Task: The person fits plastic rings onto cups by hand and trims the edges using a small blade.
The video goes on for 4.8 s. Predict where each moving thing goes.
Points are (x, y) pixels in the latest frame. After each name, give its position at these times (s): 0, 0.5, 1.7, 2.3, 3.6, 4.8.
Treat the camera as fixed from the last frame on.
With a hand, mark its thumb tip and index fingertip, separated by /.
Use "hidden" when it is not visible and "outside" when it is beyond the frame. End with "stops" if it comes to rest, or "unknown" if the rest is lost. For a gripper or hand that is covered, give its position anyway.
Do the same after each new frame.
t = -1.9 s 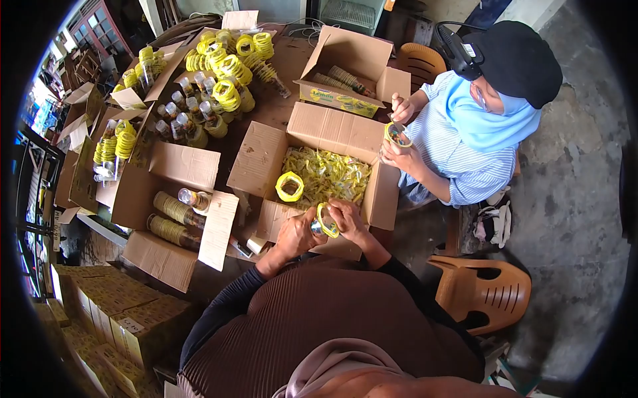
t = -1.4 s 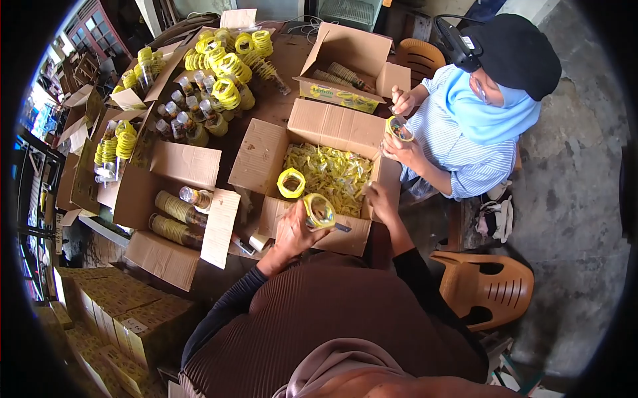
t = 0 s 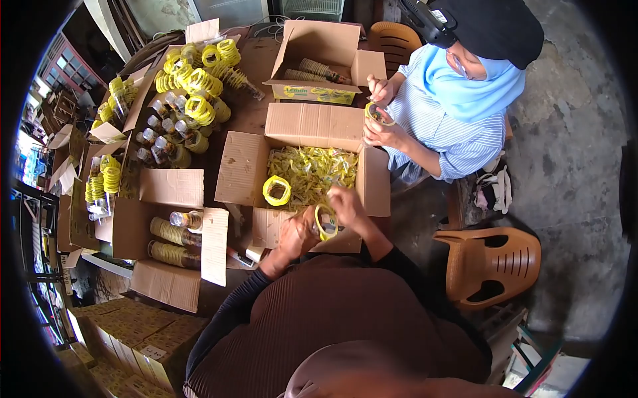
clear plastic cup with yellow rim: (323, 223) (316, 209) (311, 215) (302, 202) (318, 223) (309, 223)
left hand: (323, 226)/(316, 210) (318, 219)/(305, 195) (321, 221)/(301, 197) (315, 213)/(301, 190) (317, 234)/(312, 210) (321, 231)/(303, 210)
right hand: (330, 195)/(336, 196) (339, 193)/(350, 194) (348, 185)/(352, 187) (339, 191)/(335, 180) (324, 198)/(323, 198) (330, 218)/(322, 205)

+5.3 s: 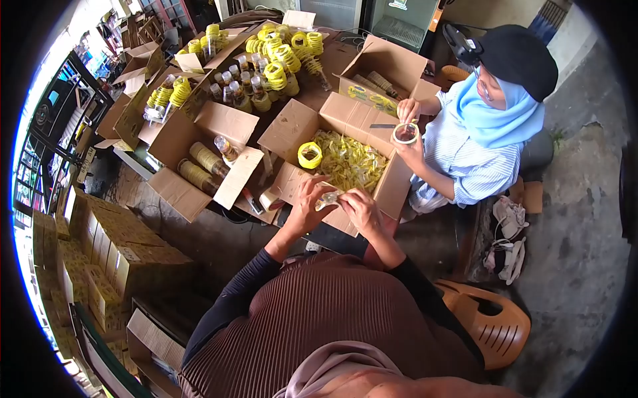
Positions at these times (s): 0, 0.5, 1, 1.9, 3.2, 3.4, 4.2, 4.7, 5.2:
clear plastic cup with yellow rim: (327, 200) (343, 210) (342, 222) (303, 186) (294, 188) (294, 198) (304, 161) (328, 137) (294, 144)
left hand: (335, 203)/(334, 189) (343, 218)/(341, 214) (346, 233)/(343, 212) (302, 174)/(301, 155) (291, 198)/(304, 175) (290, 210)/(307, 191) (308, 157)/(312, 144) (338, 125)/(336, 120) (301, 147)/(297, 130)
right hand: (341, 200)/(342, 195) (353, 215)/(354, 212) (367, 191)/(369, 189) (324, 173)/(321, 169) (300, 179)/(295, 173) (306, 185)/(302, 181) (344, 219)/(347, 212) (308, 213)/(305, 203) (329, 200)/(331, 192)

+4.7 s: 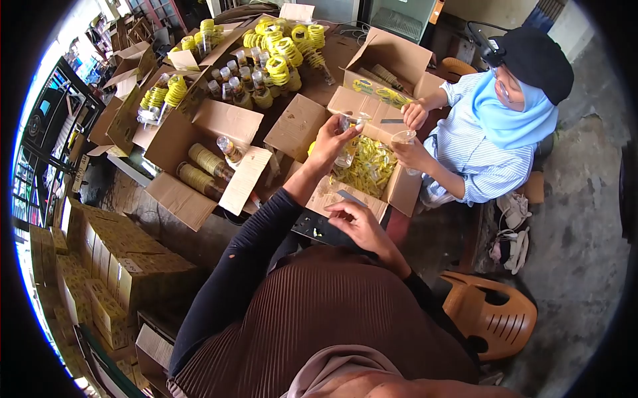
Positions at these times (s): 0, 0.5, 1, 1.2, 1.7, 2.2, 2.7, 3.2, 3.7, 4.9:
clear plastic cup with yellow rim: (349, 135) (313, 144) (326, 170) (321, 160) (354, 84) (411, 137) (423, 124) (440, 117) hidden (329, 173)
left hand: (360, 122)/(356, 117) (322, 147)/(315, 128) (331, 182)/(325, 152) (328, 171)/(320, 144) (368, 92)/(354, 70) (405, 147)/(417, 118) (474, 167)/(478, 144) (474, 169)/(476, 149) (482, 165)/(485, 147) (339, 182)/(327, 163)
right hand: (332, 218)/(328, 208) (347, 201)/(348, 192) (353, 204)/(359, 196) (348, 201)/(353, 194) (309, 191)/(316, 183) (355, 230)/(350, 197) (431, 282)/(437, 261) (453, 263)/(439, 243) (441, 233)/(406, 223) (364, 178)/(367, 176)

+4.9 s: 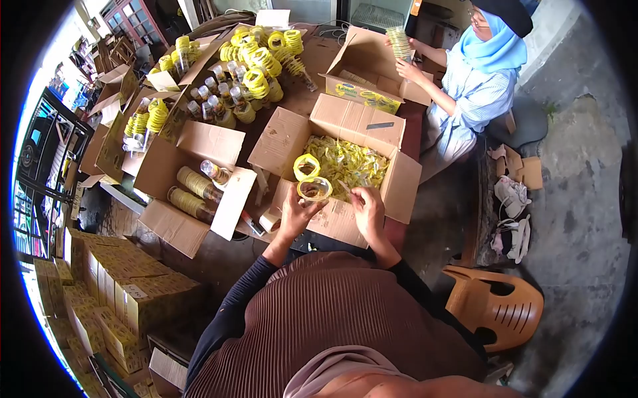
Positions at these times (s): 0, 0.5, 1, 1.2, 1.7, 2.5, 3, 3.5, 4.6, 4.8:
clear plastic cup with yellow rim: (314, 192) (324, 193) (327, 193) (330, 195) (322, 201) (325, 202) (329, 205) (326, 202) (322, 201) (321, 205)
left hand: (325, 201)/(311, 182) (336, 197)/(316, 184) (339, 194)/(321, 187) (344, 201)/(326, 186) (334, 207)/(327, 198) (331, 211)/(326, 205) (332, 212)/(328, 206) (329, 211)/(323, 205) (316, 213)/(317, 208) (317, 217)/(317, 212)
right hand: (351, 194)/(354, 191) (347, 203)/(349, 201) (346, 197)/(348, 194) (348, 193)/(352, 191) (351, 200)/(353, 198) (349, 202)/(353, 200) (343, 204)/(345, 202) (350, 206)/(356, 198) (350, 207)/(355, 197) (351, 208)/(355, 203)

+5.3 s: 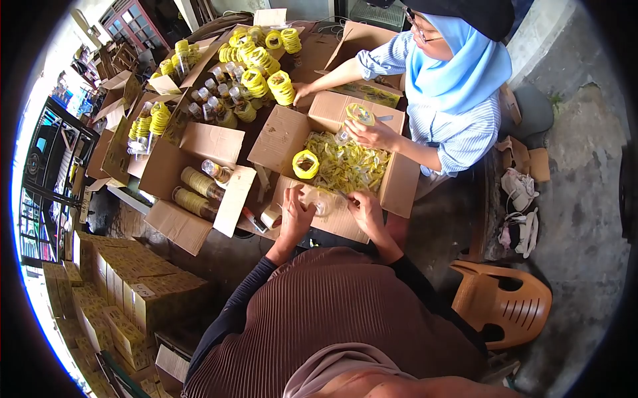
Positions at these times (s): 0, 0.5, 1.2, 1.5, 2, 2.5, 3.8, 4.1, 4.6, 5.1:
clear plastic cup with yellow rim: (317, 204) (323, 202) (315, 190) (319, 189) (327, 193) (325, 200) (316, 189) (321, 202) (331, 211) (319, 208)
left hand: (311, 200)/(303, 184) (318, 199)/(323, 186) (329, 200)/(334, 195) (330, 197)/(334, 192) (328, 194)/(330, 188) (318, 188)/(316, 181) (311, 186)/(305, 176) (311, 192)/(308, 180) (312, 192)/(313, 192) (312, 193)/(310, 191)
right hand: (350, 200)/(350, 195) (350, 202)/(350, 196) (347, 205)/(351, 201) (349, 204)/(351, 199) (350, 202)/(352, 198) (346, 190)/(348, 189) (346, 190)/(346, 188) (334, 198)/(331, 192) (343, 196)/(346, 191) (354, 192)/(357, 189)

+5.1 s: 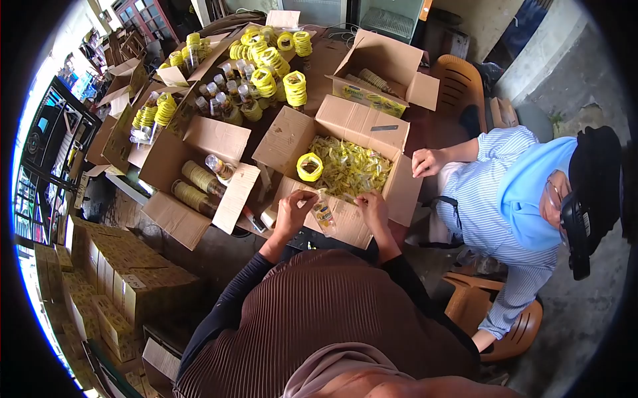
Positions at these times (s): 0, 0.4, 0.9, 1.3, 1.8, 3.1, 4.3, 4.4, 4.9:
clear plastic cup with yellow rim: (322, 212) (321, 204) (326, 207) (325, 206) (326, 204) (314, 217) (227, 175) (229, 176) (213, 175)
left hand: (316, 197)/(314, 194) (321, 202)/(318, 200) (331, 208)/(330, 205) (326, 203)/(327, 200) (325, 204)/(327, 200) (317, 226)/(311, 205) (226, 163)/(227, 161) (229, 164)/(230, 162) (225, 156)/(222, 146)
right hand: (356, 198)/(359, 195) (336, 206)/(337, 203) (337, 201)/(339, 197) (339, 204)/(342, 204) (343, 212)/(347, 207) (335, 213)/(342, 214) (303, 234)/(309, 236) (303, 239)/(308, 242) (306, 205)/(313, 198)

